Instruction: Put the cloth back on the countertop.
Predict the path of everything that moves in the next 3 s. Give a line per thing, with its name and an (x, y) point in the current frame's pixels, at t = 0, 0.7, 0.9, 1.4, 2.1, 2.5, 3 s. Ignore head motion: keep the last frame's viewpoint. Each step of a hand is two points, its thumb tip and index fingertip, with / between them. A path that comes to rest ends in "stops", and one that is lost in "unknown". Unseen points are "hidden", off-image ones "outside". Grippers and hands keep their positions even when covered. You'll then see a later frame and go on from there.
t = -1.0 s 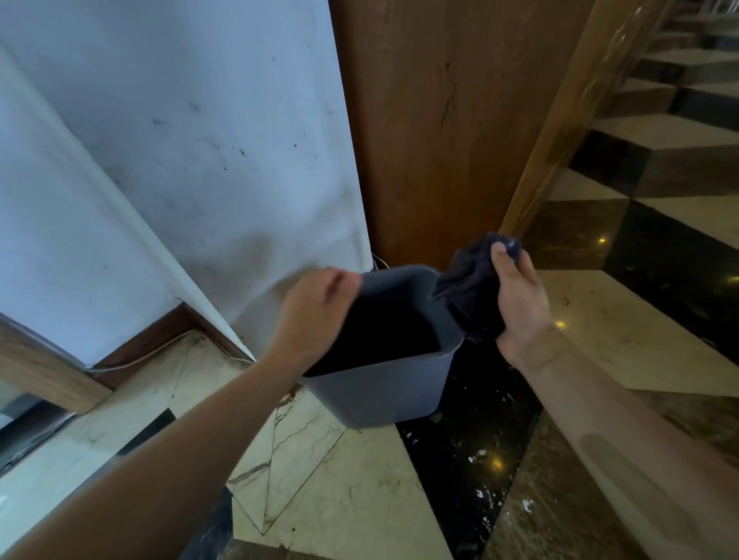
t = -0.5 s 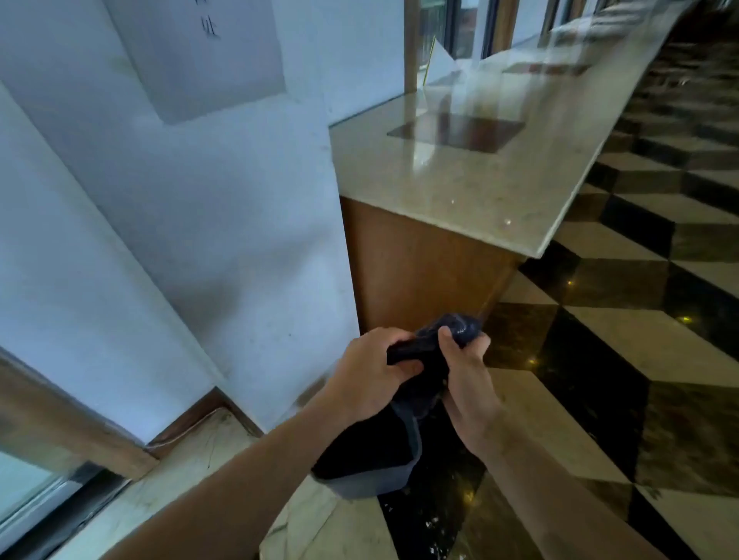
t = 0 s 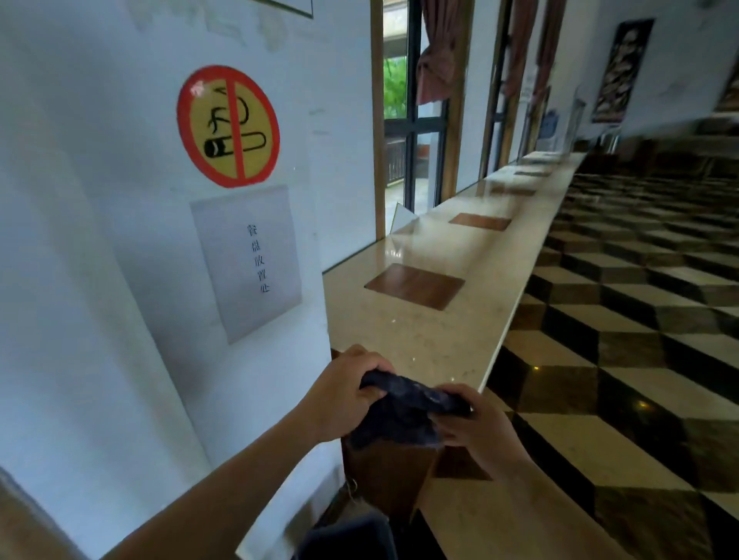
dark blue cloth: (403, 410) (401, 368) (408, 361) (462, 303) (464, 288) (452, 330) (451, 347)
left hand: (380, 382)/(393, 374) (358, 329)/(361, 316) (368, 313)/(372, 304) (430, 265)/(433, 261) (442, 263)/(447, 261) (430, 308)/(432, 309) (433, 324)/(431, 323)
right hand: (432, 417)/(431, 395) (447, 324)/(434, 325) (455, 311)/(444, 314) (495, 265)/(487, 268) (489, 267)/(482, 273) (474, 308)/(470, 314) (468, 326)/(476, 334)

